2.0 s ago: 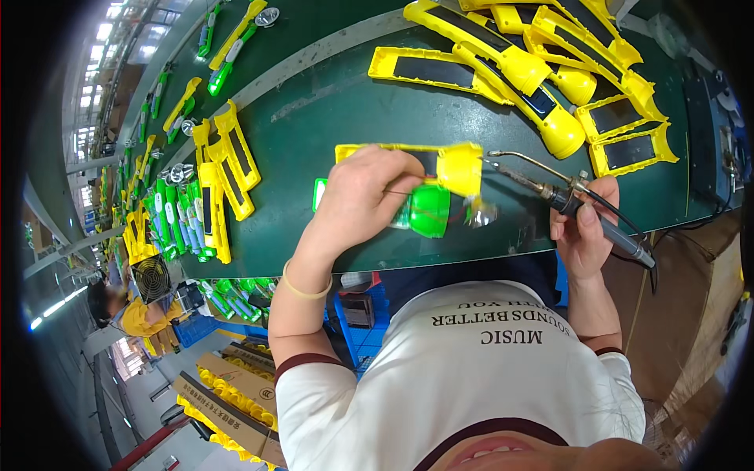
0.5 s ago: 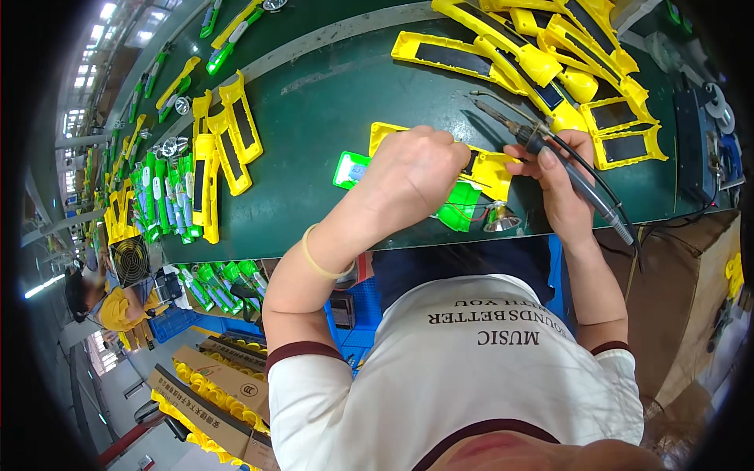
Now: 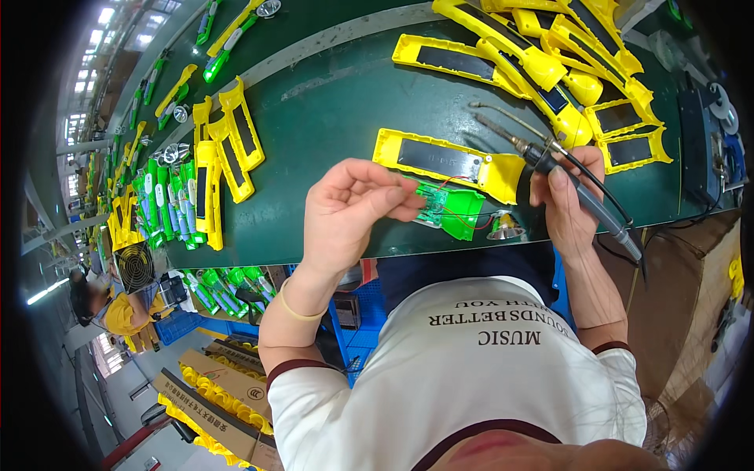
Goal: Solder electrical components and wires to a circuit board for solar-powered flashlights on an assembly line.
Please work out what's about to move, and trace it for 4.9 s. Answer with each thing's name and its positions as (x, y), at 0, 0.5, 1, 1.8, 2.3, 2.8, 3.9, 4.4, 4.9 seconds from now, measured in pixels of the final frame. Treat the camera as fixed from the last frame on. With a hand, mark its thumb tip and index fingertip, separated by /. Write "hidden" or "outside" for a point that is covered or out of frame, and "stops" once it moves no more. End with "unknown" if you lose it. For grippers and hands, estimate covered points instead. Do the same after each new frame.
gray soldering iron: (560, 177) (504, 183) (522, 193) (642, 190) (610, 186) (606, 172) (628, 170) (610, 208) (550, 196)
yellow solar panel casing: (448, 162) (413, 158) (414, 167) (460, 171) (439, 194) outside outside stops
green flashlight body with circuit board: (422, 204) (422, 204) (422, 204) (422, 204) (405, 215) outside (291, 4) stops
green flashlight body with circuit board: hidden hidden hidden hidden hidden outside (437, 143) (417, 170) (415, 169)
yellow solar panel casing: (543, 89) (543, 89) (543, 89) (543, 113) (534, 110) (535, 111) (555, 100) (567, 106) (567, 106)
left hand: (394, 193)/(390, 175) (387, 160)/(390, 154) (387, 160)/(389, 154) (384, 165)/(386, 155) (388, 222)/(392, 189) (310, 6)/outside (396, 149)/(415, 110) (407, 160)/(395, 134) (424, 179)/(427, 171)
right hand: (553, 174)/(565, 163) (483, 180)/(507, 173) (508, 190)/(524, 177) (662, 219)/(653, 178) (625, 210)/(618, 169) (627, 207)/(619, 168) (649, 192)/(638, 161) (633, 241)/(625, 201) (550, 190)/(561, 183)

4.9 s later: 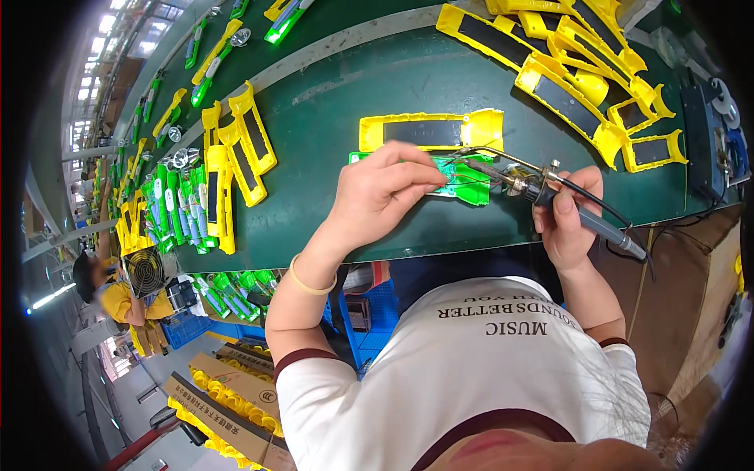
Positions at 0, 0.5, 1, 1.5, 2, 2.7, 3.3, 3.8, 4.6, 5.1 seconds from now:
gray soldering iron: (556, 201) (543, 211) (534, 212) (542, 210) (550, 205) (548, 216) (540, 220) (574, 211) (594, 187) (575, 176)
yellow solar panel casing: (431, 132) (431, 132) (431, 132) (431, 132) (431, 132) (431, 132) (431, 132) (431, 132) (439, 132) (444, 154)
left hand: (431, 187)/(433, 179) (424, 186)/(426, 180) (426, 187)/(429, 177) (427, 189)/(430, 177) (402, 208)/(404, 197) (416, 191)/(430, 185) (418, 191)/(427, 184) (415, 191)/(430, 184) (450, 149)/(452, 143) (461, 163)/(459, 161)
right hand: (556, 197)/(567, 188) (539, 206)/(558, 198) (523, 210)/(545, 202) (538, 205)/(558, 199) (545, 204)/(562, 193) (542, 212)/(561, 205) (525, 218)/(549, 210) (581, 211)/(585, 200) (600, 186)/(600, 177) (563, 171)/(576, 167)

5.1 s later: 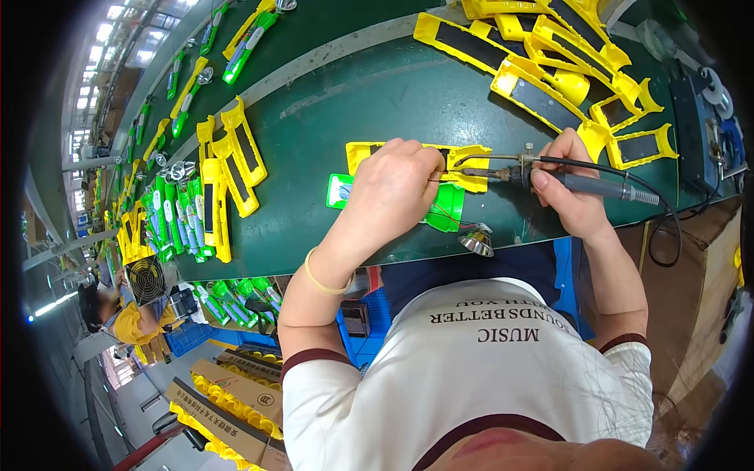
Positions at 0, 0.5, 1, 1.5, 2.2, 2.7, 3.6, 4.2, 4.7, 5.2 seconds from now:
gray soldering iron: (548, 179) (541, 161) (523, 138) (534, 154) (523, 168) (487, 173) (479, 172) (476, 172) (513, 185) (634, 191)
yellow solar panel casing: (418, 164) (419, 161) (422, 160) (428, 166) (426, 162) (418, 158) (416, 156) (415, 157) (426, 169) (439, 172)
left hand: (434, 173)/(432, 171) (434, 170)/(433, 168) (435, 167)/(431, 165) (440, 172)/(436, 170) (376, 173)/(378, 167) (371, 160)/(373, 154) (375, 158)/(374, 153) (376, 158)/(374, 153) (381, 161)/(379, 157) (379, 163)/(375, 163)
right hand: (535, 176)/(550, 170) (511, 163)/(534, 151) (500, 134)/(511, 120) (517, 146)/(525, 135) (504, 163)/(520, 153) (462, 171)/(486, 165) (454, 172)/(478, 162) (451, 173)/(474, 163) (503, 184)/(519, 173) (649, 195)/(642, 181)

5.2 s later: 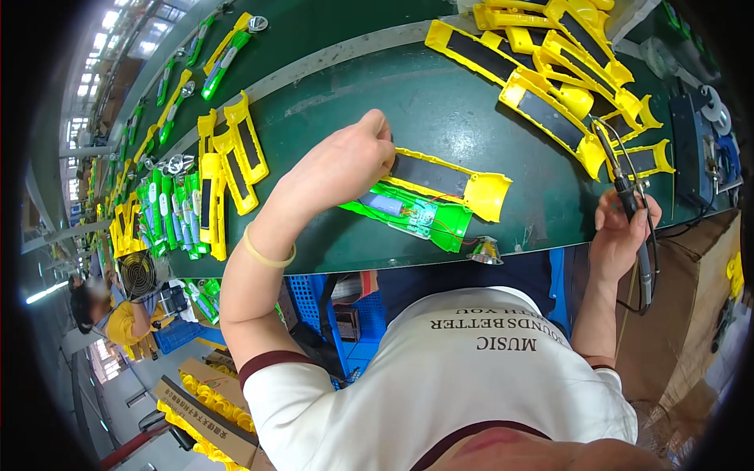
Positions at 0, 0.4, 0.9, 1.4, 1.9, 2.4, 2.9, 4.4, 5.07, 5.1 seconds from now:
gray soldering iron: (629, 206) (558, 213) (494, 203) (488, 204) (481, 201) (608, 207) (521, 219) (592, 200) (579, 180) (581, 184)
yellow solar panel casing: (439, 180) (438, 177) (424, 177) (425, 180) (423, 175) (440, 183) (437, 181) (320, 6) (300, 5) (300, 5)
green flashlight body with circuit board: (408, 212) (408, 212) (408, 212) (408, 212) (408, 212) (408, 212) (408, 212) (313, 28) (293, 29) (293, 29)
yellow solar panel casing: (554, 121) (554, 121) (554, 121) (554, 121) (554, 121) (554, 121) (554, 121) (505, 128) (511, 137) (492, 137)
green flashlight body with circuit board: hidden hidden hidden hidden hidden hidden hidden outside (407, 94) (425, 137)
left hand: (381, 168)/(377, 168) (379, 166)/(376, 162) (384, 169)/(383, 163) (382, 170)/(382, 165) (385, 170)/(384, 165) (382, 171)/(382, 166) (385, 169)/(385, 164) (298, 15)/(301, 1) (357, 112)/(368, 69) (377, 171)/(397, 123)
right hand: (644, 210)/(637, 196) (555, 212)/(559, 190) (470, 200)/(493, 192) (463, 201)/(489, 192) (456, 201)/(483, 190) (619, 210)/(615, 198) (503, 215)/(525, 200) (619, 215)/(600, 192) (610, 207)/(587, 179) (609, 203)/(584, 175)

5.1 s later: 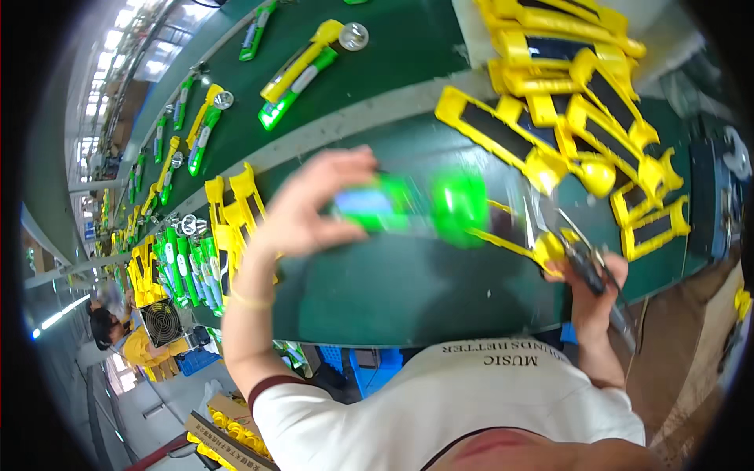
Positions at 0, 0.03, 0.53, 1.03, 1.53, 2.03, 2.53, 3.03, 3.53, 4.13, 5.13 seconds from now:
gray soldering iron: (586, 267) (587, 273) (592, 279) (586, 317) (580, 312) (581, 318) (584, 309) (594, 304) (595, 266) (561, 289) (550, 292)
yellow solar panel casing: (518, 232) (499, 234) (437, 223) stops
green flashlight body with circuit board: (406, 206) (428, 257) (432, 287) (431, 272) (430, 272) (430, 268) (431, 266) (426, 257) (434, 259) stops
left hand: (356, 211)/(362, 157) (382, 270)/(399, 223) (408, 288)/(413, 249) (408, 282)/(395, 241) (408, 285)/(400, 248) (408, 284)/(402, 249) (407, 283)/(400, 247) (405, 281)/(402, 239) (382, 274)/(389, 256) (436, 273)/(439, 270) (435, 271)/(431, 266)
right hand: (611, 302)/(594, 262) (611, 298)/(591, 259) (613, 290)/(597, 261) (583, 327)/(598, 304) (572, 312)/(589, 296) (569, 323)/(587, 302) (574, 314)/(593, 297) (588, 315)/(601, 287) (601, 278)/(601, 252) (555, 290)/(573, 272) (529, 291)/(551, 277)

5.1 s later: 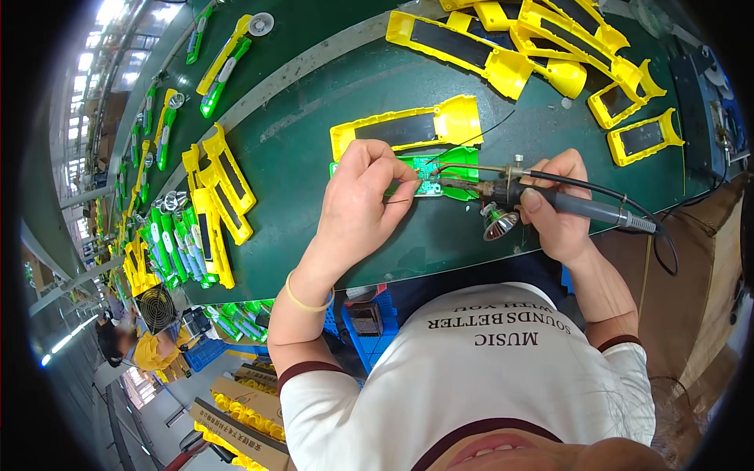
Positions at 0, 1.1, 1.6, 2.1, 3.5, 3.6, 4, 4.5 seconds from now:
gray soldering iron: (540, 198) (549, 197) (542, 201) (563, 192) (553, 190) (549, 189) (543, 179) (544, 165)
yellow solar panel casing: (405, 130) (405, 130) (405, 130) (405, 130) (415, 157) stops
green flashlight body with circuit board: (409, 175) (408, 174) (409, 173) (410, 175) (397, 197) stops
left hand: (409, 186)/(402, 178) (400, 200)/(411, 186) (398, 201)/(419, 183) (398, 198)/(417, 182) (426, 169)/(429, 163) (422, 171)/(425, 165) stops
right hand: (515, 198)/(538, 182) (537, 194)/(559, 180) (519, 197)/(542, 186) (562, 189)/(575, 176) (538, 186)/(559, 175) (531, 187)/(554, 176) (521, 175)/(543, 167) (533, 157)/(544, 140)

